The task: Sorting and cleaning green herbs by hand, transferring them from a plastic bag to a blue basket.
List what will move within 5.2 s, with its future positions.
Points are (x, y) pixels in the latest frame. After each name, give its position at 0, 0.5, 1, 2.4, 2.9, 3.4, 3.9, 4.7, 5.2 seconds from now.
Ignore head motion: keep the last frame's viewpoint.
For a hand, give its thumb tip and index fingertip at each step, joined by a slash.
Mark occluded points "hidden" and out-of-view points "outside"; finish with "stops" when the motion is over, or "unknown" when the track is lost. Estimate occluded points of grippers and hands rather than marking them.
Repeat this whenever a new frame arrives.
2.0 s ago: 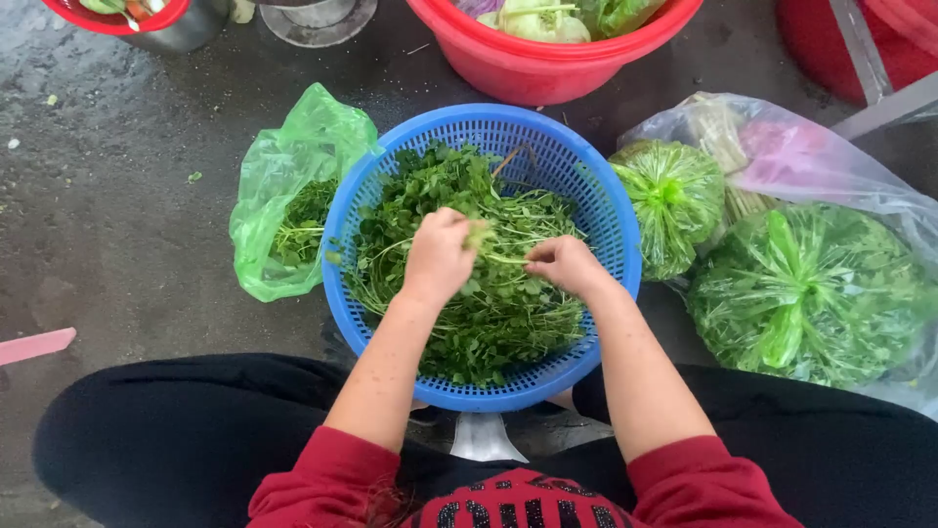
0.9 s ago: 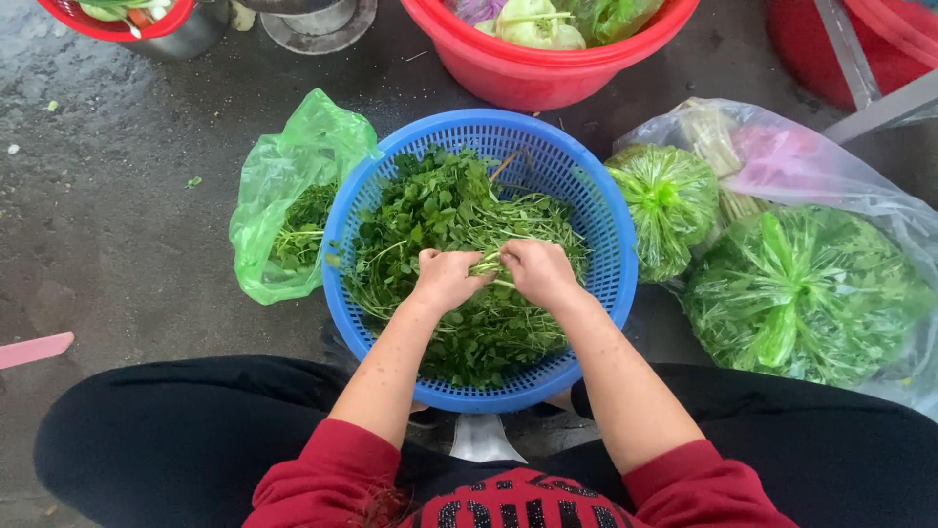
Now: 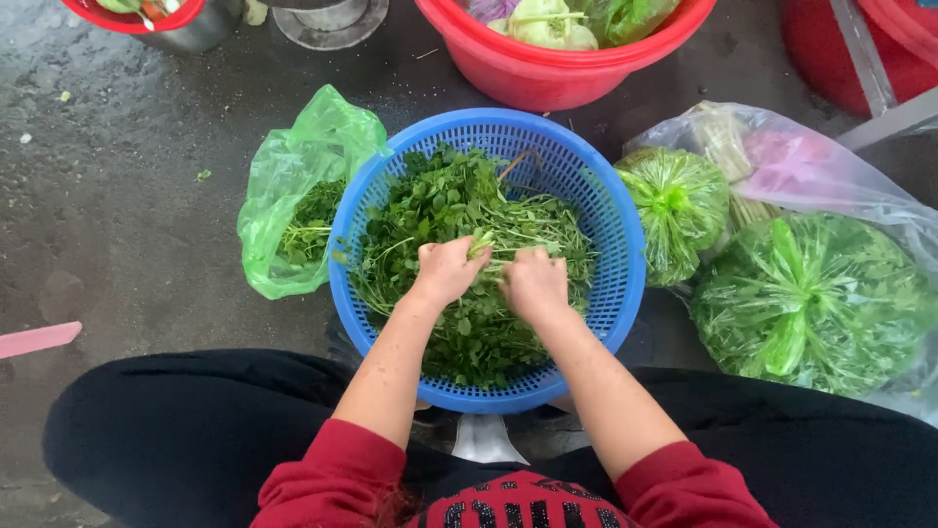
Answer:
bunch of green herbs: (479, 245) (462, 220) (494, 254) (484, 273) (481, 262) (481, 266) (474, 249) (469, 234) (469, 222)
left hand: (489, 253)/(479, 255) (471, 233)/(457, 225) (489, 256)/(488, 258) (469, 285)/(461, 277) (473, 283)/(464, 273) (475, 278)/(465, 271) (470, 261)/(460, 257) (468, 242)/(459, 239) (469, 234)/(460, 232)
right hand: (505, 286)/(510, 283) (522, 283)/(511, 280) (534, 235)/(525, 238) (517, 294)/(504, 265) (491, 272)/(490, 244) (513, 265)/(506, 260) (506, 256)/(495, 251) (526, 235)/(520, 233) (501, 258)/(493, 256)

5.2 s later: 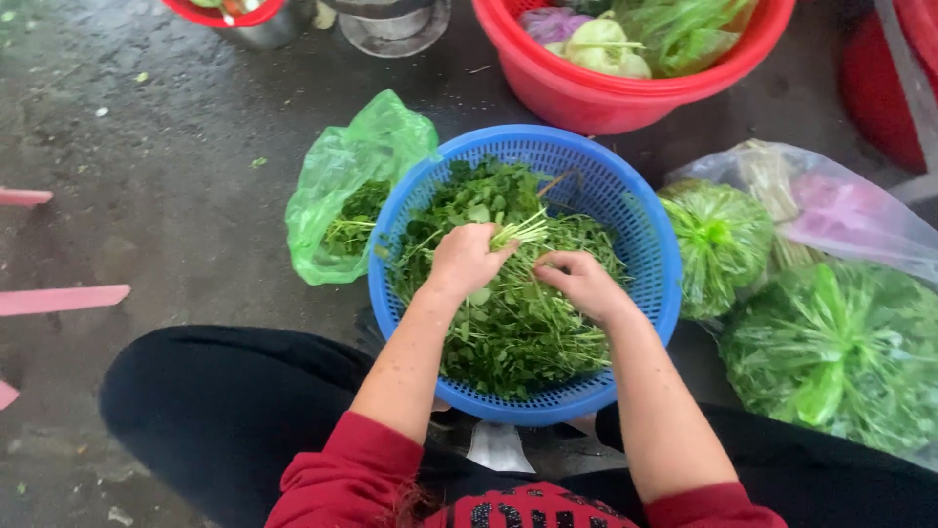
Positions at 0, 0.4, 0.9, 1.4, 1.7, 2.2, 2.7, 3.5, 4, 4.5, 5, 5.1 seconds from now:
green plastic bag: (352, 191) (352, 191) (352, 191) (352, 191) (352, 191) (310, 145) (317, 157) (327, 190) stops
bunch of green herbs: (511, 235) (506, 231) (523, 217) (283, 109) (258, 138) (339, 208) (311, 182) hidden hidden hidden hidden hidden
bunch of green herbs: hidden hidden hidden hidden hidden hidden hidden hidden hidden (550, 252) (550, 277) (551, 274)
left hand: (511, 246)/(501, 243) (507, 239)/(495, 243) (524, 228)/(505, 231) (301, 73)/(312, 84) (252, 88)/(264, 107) (344, 175)/(335, 191) (301, 184)/(264, 155) (431, 210)/(426, 200) (518, 270)/(514, 269) (535, 261)/(537, 251) (532, 286)/(530, 292) (531, 284)/(522, 300)
right hand: (540, 273)/(532, 270) (561, 240)/(557, 247) (568, 238)/(570, 233) (524, 265)/(529, 262) (438, 170)/(442, 162) (351, 98)/(335, 61) (393, 97)/(395, 69) (638, 271)/(636, 245) (648, 292)/(642, 264) (664, 267)/(656, 254) (573, 297)/(558, 270) (584, 294)/(567, 265)

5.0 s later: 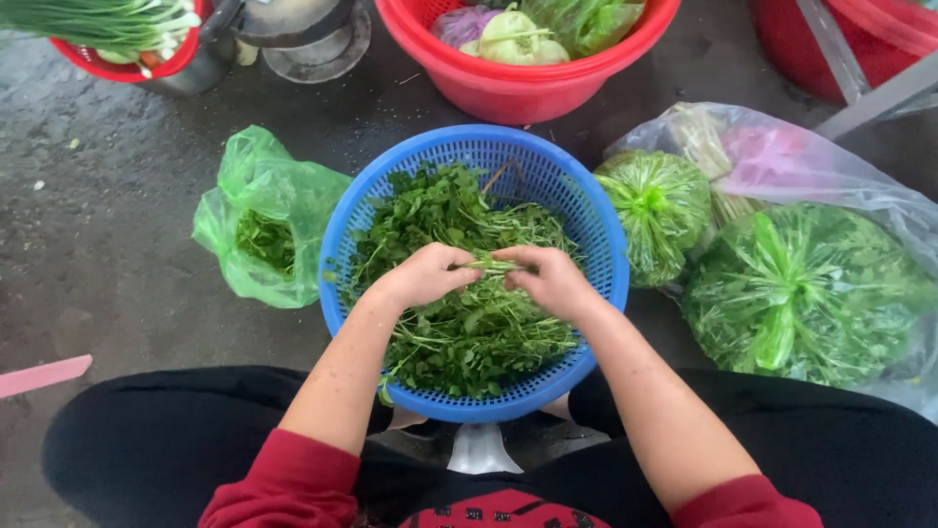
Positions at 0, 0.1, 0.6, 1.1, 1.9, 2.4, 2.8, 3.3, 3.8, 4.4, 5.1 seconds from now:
bunch of green herbs: (488, 265) (487, 262) (484, 273) (497, 268) (497, 262) (482, 259) (484, 259) (487, 254) (487, 251) (405, 214) (461, 247)
left hand: (472, 277)/(473, 283) (469, 274)/(463, 291) (469, 272)/(461, 287) (485, 272)/(482, 285) (498, 260)/(490, 258) (478, 251)/(474, 267) (478, 254)/(476, 269) (478, 264)/(477, 272) (472, 263)/(464, 276) (404, 219)/(403, 231) (458, 249)/(459, 234)
right hand: (513, 281)/(494, 258) (521, 276)/(501, 251) (504, 286)/(492, 280) (515, 263)/(507, 263) (510, 256)/(502, 258) (478, 289)/(494, 275) (492, 300)/(500, 285) (511, 261)/(514, 267) (512, 260)/(509, 264) (519, 255)/(523, 237) (462, 258)/(456, 255)

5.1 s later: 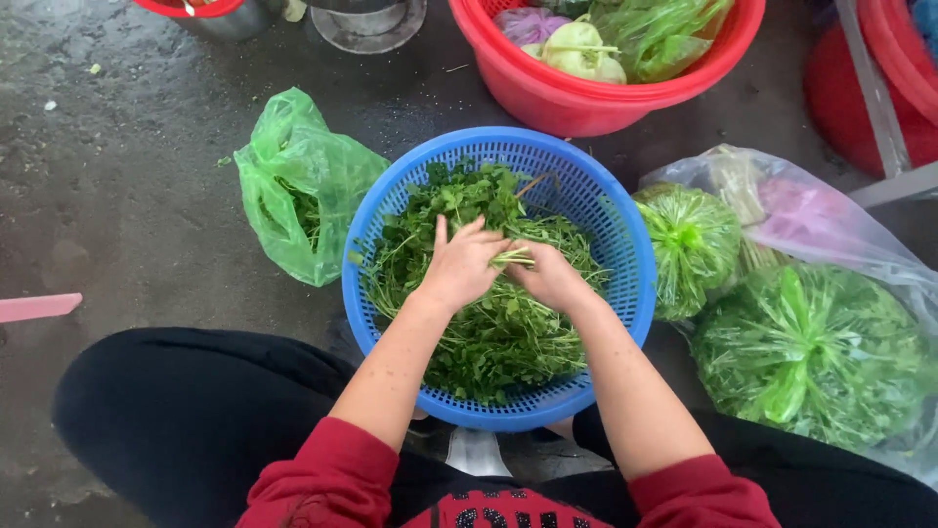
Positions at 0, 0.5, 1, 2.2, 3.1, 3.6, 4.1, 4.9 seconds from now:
bunch of green herbs: (509, 258) (473, 264) (485, 266) (494, 268) (503, 234) (397, 196) (423, 202) (489, 259)
left hand: (507, 259)/(508, 244) (473, 276)/(469, 273) (486, 279)/(481, 271) (499, 279)/(491, 284) (511, 244)/(499, 247) (407, 186)/(415, 206) (451, 209)/(433, 215) (491, 274)/(475, 260)
right hand: (508, 269)/(502, 265) (563, 304)/(547, 277) (525, 301)/(514, 285) (520, 280)/(515, 277) (527, 281)/(520, 276) (561, 266)/(558, 257) (518, 271)/(520, 267) (549, 262)/(540, 255)

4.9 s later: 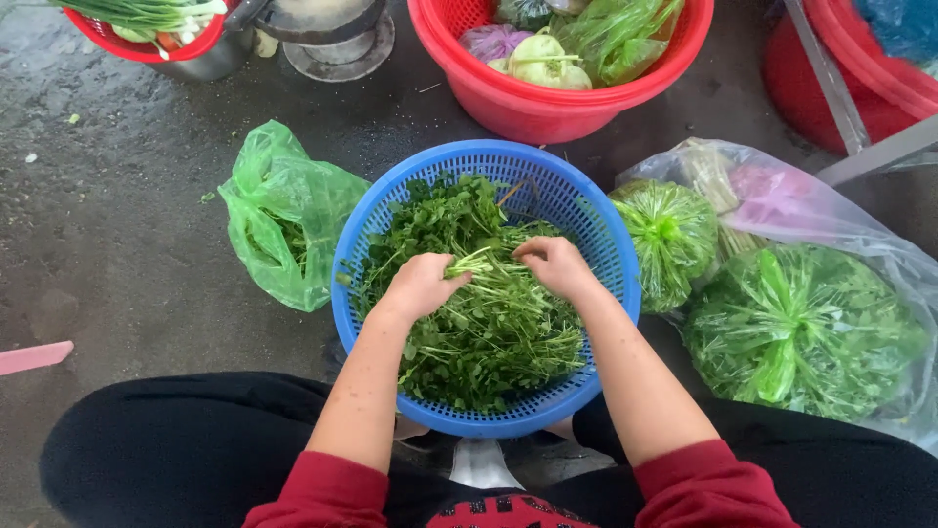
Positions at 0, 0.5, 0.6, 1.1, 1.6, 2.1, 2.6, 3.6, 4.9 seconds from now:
bunch of green herbs: (465, 265) (447, 248) (455, 246) (456, 233) (443, 231) (479, 256) (439, 226) (467, 248) (467, 239)
left hand: (468, 280)/(452, 268) (456, 258)/(446, 268) (460, 256)/(450, 266) (463, 245)/(454, 246) (444, 246)/(437, 241) (467, 266)/(463, 260) (437, 237)/(426, 239) (454, 255)/(454, 250) (462, 252)/(455, 247)
right hand: (525, 263)/(515, 257) (514, 272)/(501, 268) (515, 271)/(509, 275) (558, 247)/(566, 227) (541, 274)/(535, 265) (527, 267)/(519, 263) (563, 237)/(578, 215) (511, 286)/(504, 283) (553, 228)/(554, 224)

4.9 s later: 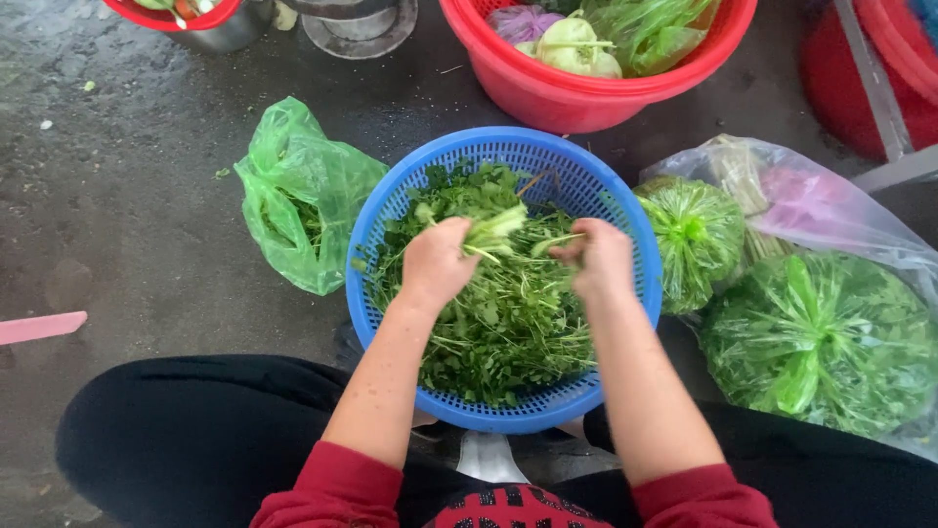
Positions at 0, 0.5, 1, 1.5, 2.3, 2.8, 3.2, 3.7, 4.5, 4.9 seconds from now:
bunch of green herbs: (488, 232) (428, 203) (462, 230) (487, 248) (448, 216) (492, 243) (484, 255) (467, 222) (494, 255) (478, 241)
left hand: (483, 245)/(475, 239) (430, 219)/(420, 215) (455, 246)/(454, 240) (478, 271)/(471, 255) (441, 229)/(435, 229) (478, 263)/(470, 252) (470, 281)/(457, 274) (465, 239)/(455, 230) (483, 276)/(471, 257) (466, 260)/(451, 246)
right hand: (578, 224)/(579, 221) (519, 309)/(517, 293) (533, 285)/(525, 278) (534, 267)/(525, 255) (523, 306)/(526, 292) (519, 289)/(511, 283) (524, 281)/(514, 275) (547, 254)/(544, 252) (517, 273)/(513, 265) (532, 271)/(523, 270)

